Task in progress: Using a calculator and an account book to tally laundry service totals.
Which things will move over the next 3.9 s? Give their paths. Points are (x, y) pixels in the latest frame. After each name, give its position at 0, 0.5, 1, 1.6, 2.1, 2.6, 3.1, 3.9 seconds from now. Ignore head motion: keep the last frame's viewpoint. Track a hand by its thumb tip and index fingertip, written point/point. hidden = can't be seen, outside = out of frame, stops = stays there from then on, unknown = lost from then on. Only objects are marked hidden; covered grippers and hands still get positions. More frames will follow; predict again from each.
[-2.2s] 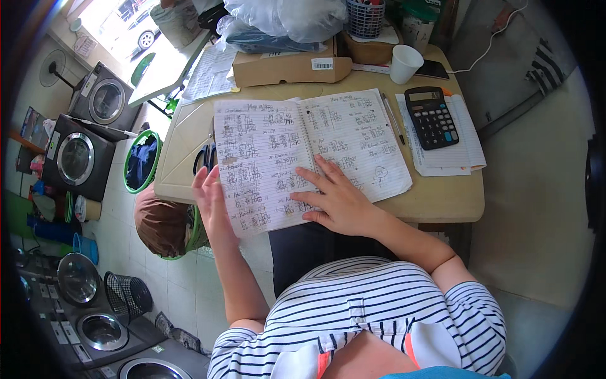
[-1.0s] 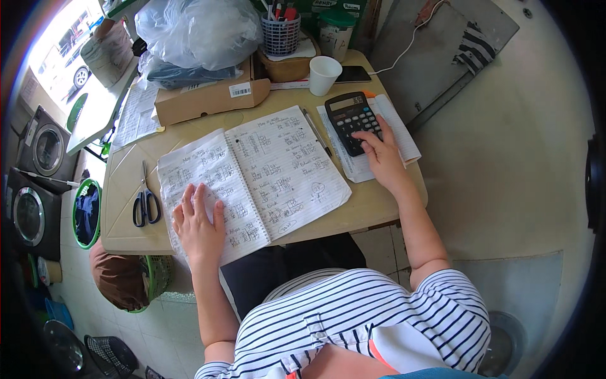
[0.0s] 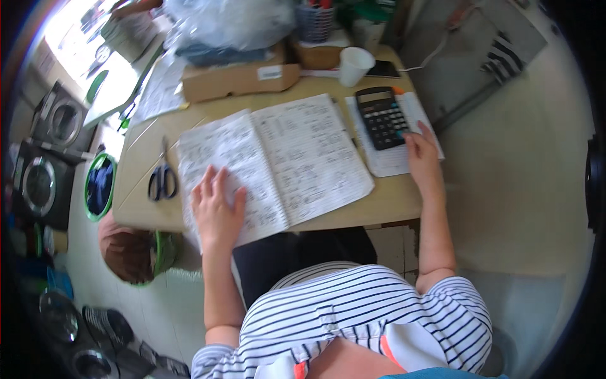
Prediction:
left hand: (241, 190)/(222, 171) (254, 205)/(233, 184) (252, 207)/(229, 186) (251, 210)/(226, 189) (266, 241)/(231, 205) (264, 237)/(228, 206) (264, 237)/(229, 205) (248, 233)/(214, 225)
right hand: (408, 136)/(405, 135) (411, 136)/(411, 136) (386, 137)/(385, 134) (408, 127)/(402, 125) (413, 133)/(411, 132) (386, 138)/(384, 136) (394, 131)/(391, 130) (410, 135)/(409, 137)

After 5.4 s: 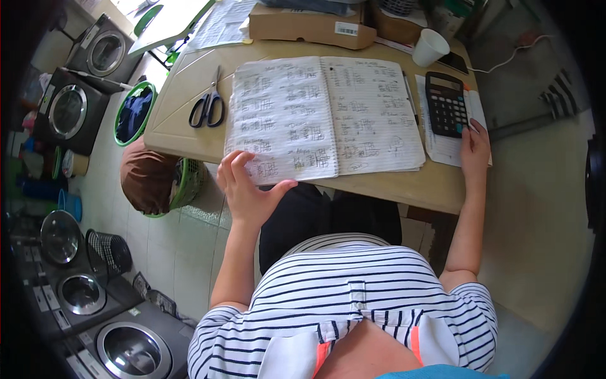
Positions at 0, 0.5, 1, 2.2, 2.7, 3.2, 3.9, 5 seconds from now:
left hand: (295, 179)/(249, 155) (288, 183)/(244, 155) (289, 180)/(247, 152) (336, 128)/(308, 93) (335, 126)/(310, 93) (333, 126)/(312, 94) (330, 124)/(310, 93) (330, 129)/(307, 108)
right hand: (463, 127)/(461, 127) (450, 125)/(447, 122) (440, 118)/(438, 115) (455, 127)/(456, 128) (456, 127)/(455, 127) (455, 125)/(452, 122) (434, 112)/(431, 108) (459, 125)/(457, 129)

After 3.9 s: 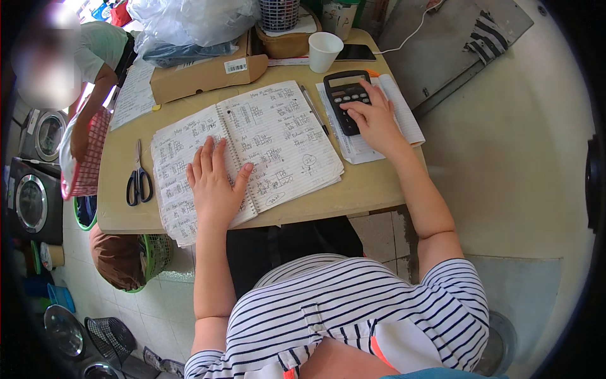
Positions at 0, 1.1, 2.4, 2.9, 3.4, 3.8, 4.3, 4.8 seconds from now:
left hand: (246, 164)/(221, 141) (247, 169)/(221, 156) (246, 168)/(220, 158) (248, 177)/(215, 159) (240, 176)/(213, 173) (234, 191)/(215, 177) (233, 187)/(215, 176) (231, 186)/(214, 175)
right hand: (349, 112)/(346, 109) (379, 115)/(380, 119) (378, 114)/(376, 113) (378, 118)/(378, 120) (378, 118)/(379, 121) (376, 116)/(373, 116) (358, 107)/(353, 103) (357, 125)/(359, 127)

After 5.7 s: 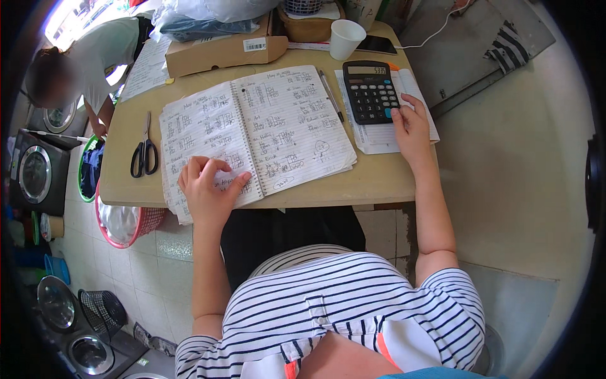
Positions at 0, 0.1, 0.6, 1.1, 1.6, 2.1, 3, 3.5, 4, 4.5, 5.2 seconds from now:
left hand: (245, 176)/(224, 169) (245, 176)/(225, 173) (244, 175)/(224, 173) (244, 177)/(224, 174) (254, 186)/(225, 173) (261, 201)/(225, 162) (263, 206)/(228, 159) (264, 206)/(227, 158) unknown
right hand: (393, 109)/(395, 113) (393, 109)/(393, 113) (365, 105)/(359, 102) (380, 104)/(379, 101) (392, 108)/(396, 114) (389, 106)/(391, 109) (359, 97)/(358, 97) (380, 99)/(380, 96) (358, 120)/(383, 89) (396, 101)/(394, 105) (397, 100)/(393, 106)

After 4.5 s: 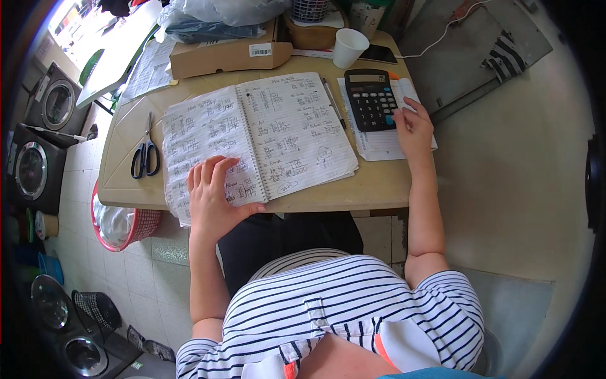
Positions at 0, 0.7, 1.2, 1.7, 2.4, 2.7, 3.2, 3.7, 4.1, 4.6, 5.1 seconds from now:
right hand: (395, 110)/(394, 113) (397, 109)/(392, 114) (367, 120)/(383, 98) (365, 125)/(385, 91) (385, 110)/(376, 103) (388, 113)/(382, 107) (400, 115)/(400, 119) (398, 113)/(398, 116) (383, 119)/(383, 116) (390, 113)/(385, 109) (402, 114)/(401, 120)

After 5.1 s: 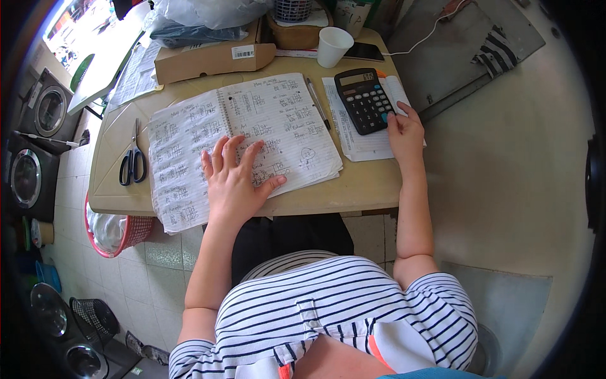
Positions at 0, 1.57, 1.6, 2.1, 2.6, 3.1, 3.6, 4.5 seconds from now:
right hand: (390, 112)/(389, 119) (385, 106)/(380, 103) (391, 105)/(386, 102) (390, 109)/(390, 116) (383, 108)/(380, 111) (373, 114)/(371, 111) (370, 118)/(369, 122) (391, 109)/(390, 115)

